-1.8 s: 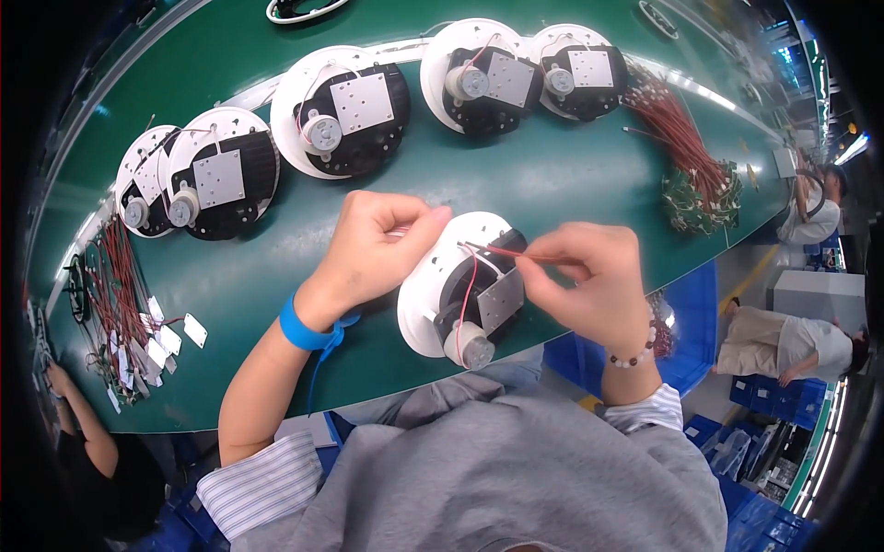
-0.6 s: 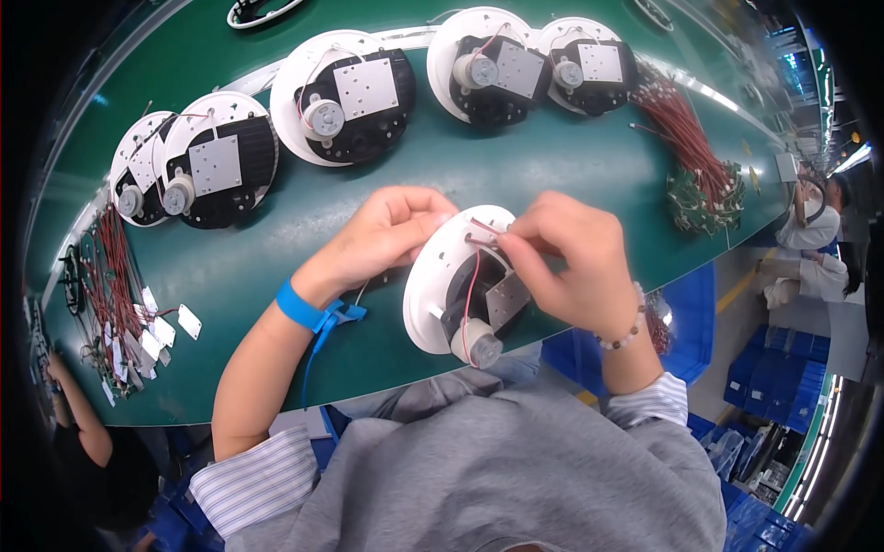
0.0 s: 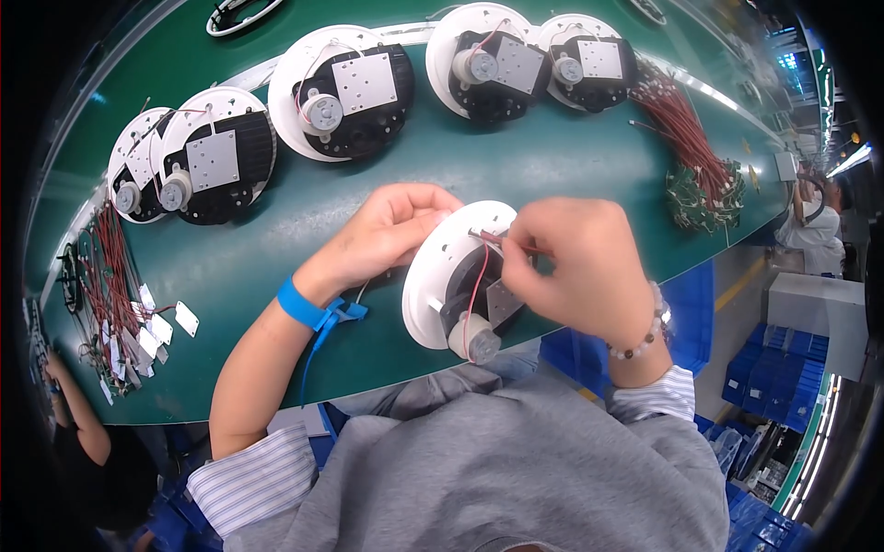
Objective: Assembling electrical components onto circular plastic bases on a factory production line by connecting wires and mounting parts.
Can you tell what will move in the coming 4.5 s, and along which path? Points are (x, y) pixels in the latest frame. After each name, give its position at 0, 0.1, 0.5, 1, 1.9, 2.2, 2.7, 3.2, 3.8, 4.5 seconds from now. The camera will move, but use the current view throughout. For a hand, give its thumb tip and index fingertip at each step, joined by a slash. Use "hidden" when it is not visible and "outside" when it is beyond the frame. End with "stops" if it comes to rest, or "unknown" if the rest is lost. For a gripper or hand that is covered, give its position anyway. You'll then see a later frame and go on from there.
round white base with black plate and motor: (466, 280) (463, 281) (465, 278) (471, 278) (484, 286) (484, 295) (480, 295) (481, 295) (485, 293) (156, 332)
bunch of red wires with small boards: (493, 239) (489, 241) (484, 231) (484, 233) (419, 226) (384, 235) (382, 239) (394, 237) (325, 224) hidden
left hand: (452, 214)/(470, 218) (450, 216)/(468, 220) (453, 217)/(471, 218) (458, 234)/(479, 224) (348, 218)/(362, 215) (250, 239)/(262, 231) (205, 255)/(194, 229) (379, 259)/(377, 259) (465, 203)/(474, 200) (140, 356)/(138, 364)
right hand: (519, 244)/(527, 242) (514, 246)/(525, 248) (504, 234)/(510, 232) (507, 245)/(508, 238) (502, 219)/(485, 217) (498, 228)/(476, 230) (496, 225)/(478, 229) (498, 226)/(479, 227) (484, 219)/(472, 226) (482, 230)/(472, 233)

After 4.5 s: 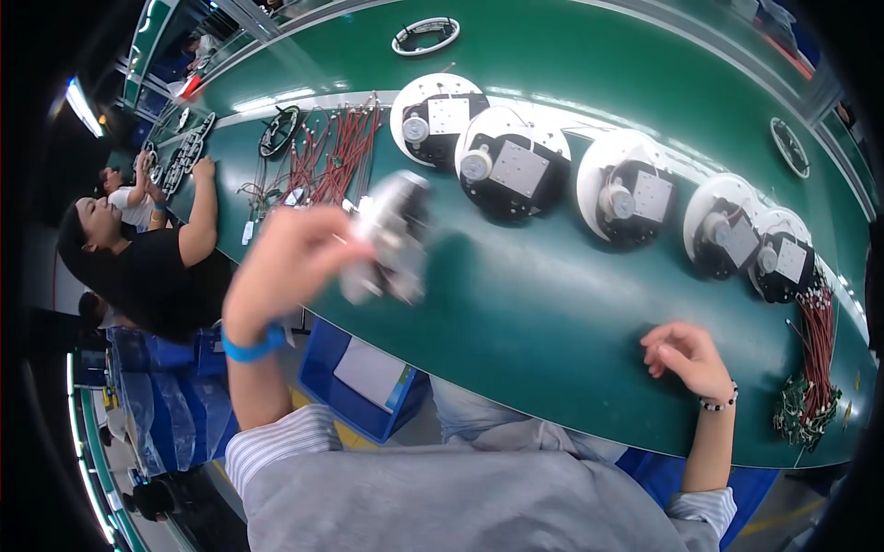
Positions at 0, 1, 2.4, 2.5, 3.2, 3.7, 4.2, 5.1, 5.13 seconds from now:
round white base with black plate and motor: (388, 241) (280, 160) (280, 160) (280, 160) (280, 160) (280, 160) hidden hidden hidden
round white base with black plate and motor: (782, 257) (782, 257) (782, 257) (782, 257) (782, 257) (782, 257) (782, 257) (780, 285) (785, 296)
red and black wire with white board: hidden hidden (419, 191) (471, 188) (608, 298) (651, 340) (695, 351) (743, 445) (745, 447)
red wire with green circuit board: hidden hidden hidden (810, 355) (797, 380) (625, 371) (714, 336) (747, 446) (749, 448)
left hand: (369, 248)/(353, 249) (358, 160)/(344, 158) (438, 171)/(446, 117) (499, 219)/(509, 179) (628, 269)/(633, 287) (661, 312)/(677, 330) (652, 382)/(673, 286) (796, 258)/(781, 241) (797, 275)/(784, 257)
right hand: (659, 346)/(649, 344) (653, 365)/(644, 352) (785, 364)/(794, 356) (809, 363)/(815, 360) (803, 361)/(794, 371) (617, 366)/(627, 379) (689, 355)/(684, 318) (783, 437)/(761, 436) (788, 435)/(767, 432)

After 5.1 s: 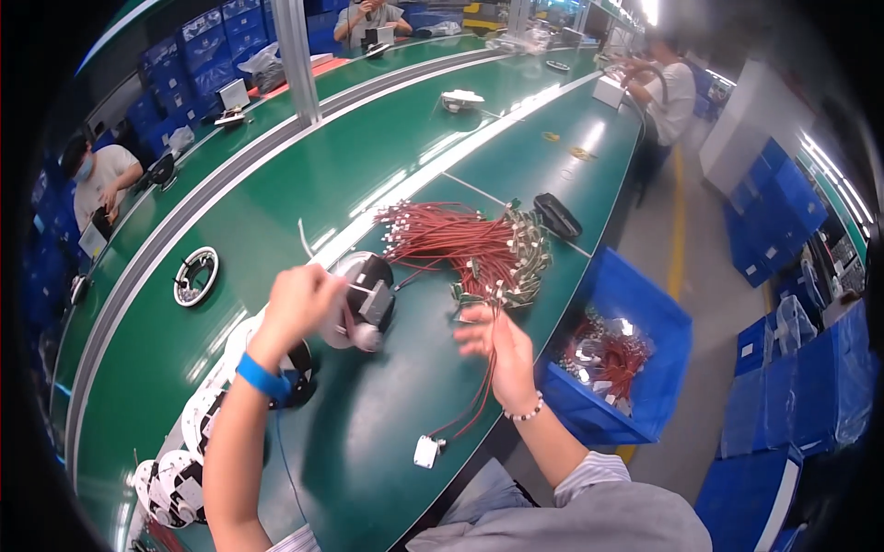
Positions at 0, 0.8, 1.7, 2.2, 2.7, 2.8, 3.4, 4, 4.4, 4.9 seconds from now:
round white base with black plate and motor: (355, 301) (364, 460) (363, 464) (354, 454) (364, 453) (364, 451) (357, 447) (359, 441) stops
red and black wire with white board: (485, 389) (413, 444) (426, 423) (393, 479) (411, 492) (411, 492) (430, 495) (361, 451) (384, 454) (380, 453)
red wire with green circuit board: (490, 382) (355, 365) (411, 402) (353, 443) (355, 450) (356, 452) (342, 447) (343, 426) (345, 442) (341, 443)
left hand: (338, 281)/(322, 290) (294, 463)/(291, 450) (313, 471)/(322, 476) (309, 455)/(319, 465) (322, 458)/(332, 469) (322, 458)/(333, 470) (310, 454)/(332, 459) (316, 458)/(331, 462) stops
right hand: (502, 319)/(487, 351) (354, 379)/(369, 406) (371, 380)/(360, 372) (336, 464)/(329, 455) (346, 461)/(335, 460) (346, 462)/(335, 461) (335, 458)/(327, 453) (330, 447)/(320, 437) (334, 448)/(333, 444) (326, 444)/(326, 439)

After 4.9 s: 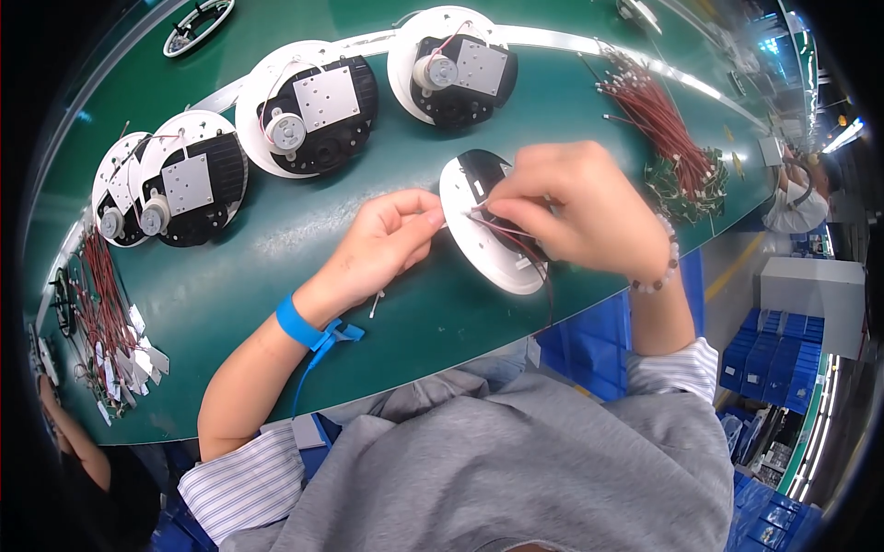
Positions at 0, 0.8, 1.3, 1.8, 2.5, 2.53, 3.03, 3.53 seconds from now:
round white base with black plate and motor: (495, 221) (480, 222) (465, 235) (451, 219) (430, 243) (430, 243) (486, 264) (496, 256)
red and black wire with white board: (525, 251) (513, 291) (505, 314) (488, 313) (430, 294) (432, 298) (382, 250) (373, 270)
red wire with green circuit board: (486, 211) hidden hidden hidden (475, 259) (475, 261) (418, 255) (358, 255)
left hand: (442, 212)/(455, 222) (434, 230)/(447, 234) (425, 237)/(434, 239) (405, 215)/(416, 218) (370, 239)/(379, 247) (370, 239)/(379, 246) (275, 238)/(283, 239) (218, 259)/(198, 205)
right hand: (510, 199)/(508, 193) (480, 218)/(495, 202) (462, 238)/(479, 230) (457, 227)/(462, 220) (416, 162)/(423, 170) (415, 161)/(422, 175) (458, 181)/(463, 209) (470, 183)/(471, 204)

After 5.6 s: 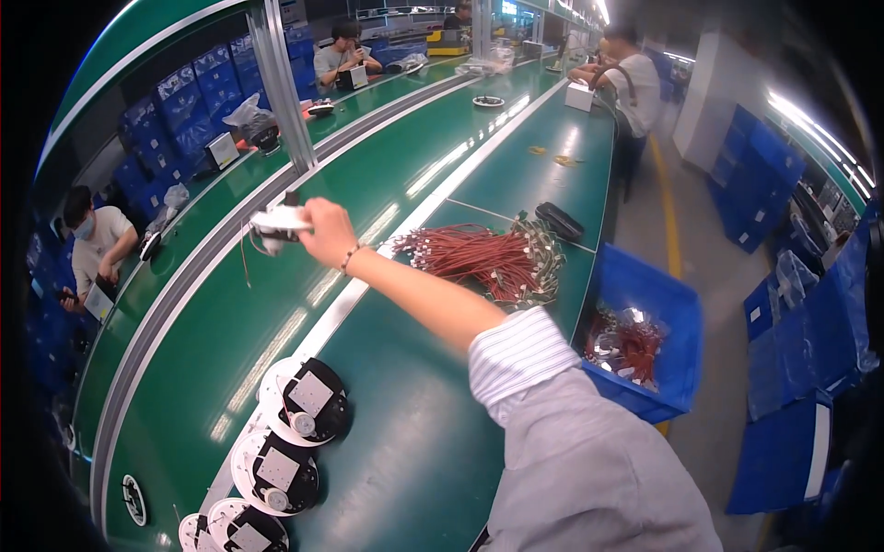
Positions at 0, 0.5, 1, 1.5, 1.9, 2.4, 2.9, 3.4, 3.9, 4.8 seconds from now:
round white base with black plate and motor: (280, 225) (361, 435) (405, 508) (398, 506) (391, 502) (376, 517) (348, 523) (348, 523) outside outside
right hand: (303, 230)/(310, 219) (396, 465)/(378, 442) (472, 523)/(457, 490) (459, 447)/(457, 444) (435, 462)/(433, 441) (388, 472)/(367, 465) (391, 526)/(382, 519) (414, 549)/(380, 538) outside outside

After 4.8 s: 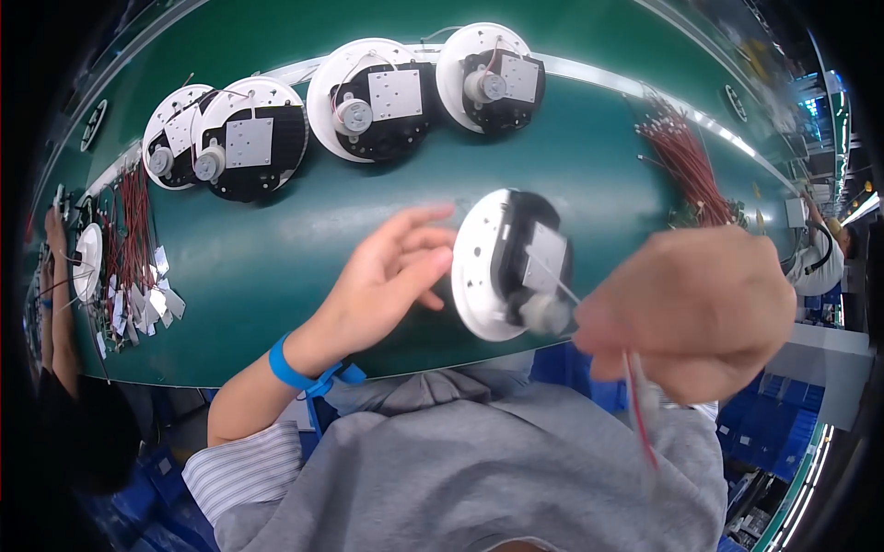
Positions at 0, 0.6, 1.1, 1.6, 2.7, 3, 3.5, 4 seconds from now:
round white base with black plate and motor: (511, 265) (473, 272) (466, 275) (463, 267) (483, 273) (478, 274) (480, 281) (484, 263)
left hand: (448, 266)/(450, 219) (439, 244)/(441, 227) (436, 251)/(437, 234) (430, 235)/(442, 221) (475, 222)/(479, 226) (469, 221)/(470, 227) (343, 199)/(344, 203) (137, 228)/(127, 227)
right hand: (628, 346)/(604, 315) (560, 252)/(562, 251) (533, 253)/(539, 253) (515, 236)/(526, 236) (471, 235)/(488, 238) (475, 223)/(479, 205) (512, 202)/(500, 233) (500, 223)/(499, 225)

